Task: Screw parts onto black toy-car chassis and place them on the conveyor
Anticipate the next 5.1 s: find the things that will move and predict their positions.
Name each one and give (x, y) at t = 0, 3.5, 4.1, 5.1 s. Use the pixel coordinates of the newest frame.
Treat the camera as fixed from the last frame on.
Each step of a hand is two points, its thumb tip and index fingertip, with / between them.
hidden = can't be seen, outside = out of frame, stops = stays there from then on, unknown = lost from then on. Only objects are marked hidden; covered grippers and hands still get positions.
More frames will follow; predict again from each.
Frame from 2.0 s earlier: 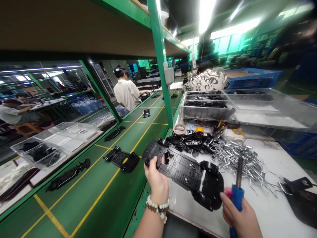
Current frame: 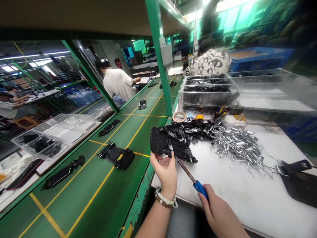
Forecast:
blue-handled soldering iron: (196, 184) (230, 151) (229, 157) (230, 179)
black toy-car chassis: (172, 145) outside stops
black toy-car chassis: (116, 156) (147, 168) (146, 173) (145, 182)
left hand: (173, 152)/(155, 148) (139, 170)/(153, 157) (135, 173)/(150, 161) (135, 173)/(149, 163)
right hand: (201, 194)/(201, 197) (224, 154)/(225, 155) (218, 163)/(221, 163) (230, 187)/(226, 182)

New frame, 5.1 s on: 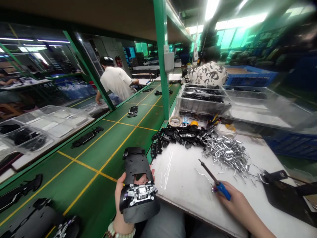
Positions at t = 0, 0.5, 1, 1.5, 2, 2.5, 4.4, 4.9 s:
blue-handled soldering iron: (218, 185) (217, 170) (205, 164) (184, 158) (183, 158) (184, 159) hidden hidden
black toy-car chassis: (138, 183) (146, 169) (153, 160) (159, 160) (160, 160) (159, 160) hidden hidden
small silver exhaust-pipe part: (208, 182) (192, 170) (179, 165) (166, 165) (166, 165) (165, 165) hidden hidden
left hand: (127, 174)/(142, 165) (136, 159)/(149, 157) (145, 150)/(152, 152) (151, 149)/(157, 151) stops
right hand: (218, 193)/(215, 188) (202, 177)/(199, 177) (187, 171)/(184, 166) (173, 167)/(171, 164) stops

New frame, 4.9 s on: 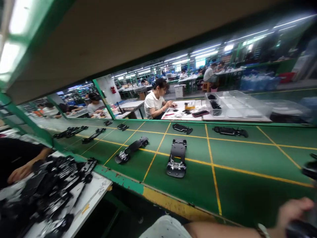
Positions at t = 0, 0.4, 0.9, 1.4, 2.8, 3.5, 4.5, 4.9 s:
black toy-car chassis: hidden hidden (255, 183) (293, 221) outside hidden hidden hidden

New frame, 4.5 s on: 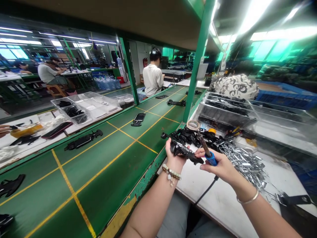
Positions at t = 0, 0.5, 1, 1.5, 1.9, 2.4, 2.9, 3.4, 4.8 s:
blue-handled soldering iron: (209, 155) (260, 147) (239, 152) (249, 170) (225, 169) (225, 169) (227, 168) (222, 167) (229, 168)
black toy-car chassis: (181, 149) (211, 153) (201, 175) (189, 164) (191, 155) stops
left hand: (170, 137)/(180, 140) (199, 159)/(198, 163) (215, 164)/(215, 149) (200, 153)/(196, 139) (204, 152)/(201, 137) (199, 152)/(198, 137) (198, 151)/(197, 137) (197, 150)/(195, 136) (196, 151)/(194, 136)
right hand: (199, 165)/(197, 158) (236, 147)/(235, 148) (225, 154)/(221, 158) (249, 179)/(247, 172) (233, 182)/(229, 169) (233, 181)/(230, 169) (231, 182)/(233, 168) (228, 179)/(229, 167) (234, 180)/(234, 168)

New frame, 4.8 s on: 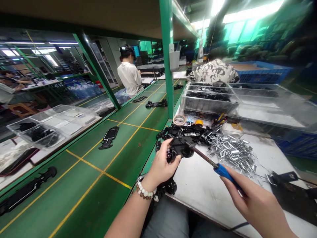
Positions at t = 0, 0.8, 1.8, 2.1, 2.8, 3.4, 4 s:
blue-handled soldering iron: (217, 168) (224, 165) (224, 167) (215, 172) (211, 169) (205, 171) (203, 170)
left hand: (180, 157)/(175, 140) (178, 154)/(174, 138) (178, 155)/(176, 139) (179, 155)/(177, 137) (178, 152)/(174, 136) (173, 148)/(169, 134) (174, 148)/(168, 135)
right hand: (224, 181)/(223, 167) (230, 177)/(228, 165) (234, 177)/(230, 168) (226, 185)/(221, 172) (220, 181)/(217, 168) (213, 183)/(210, 170) (212, 179)/(207, 170)

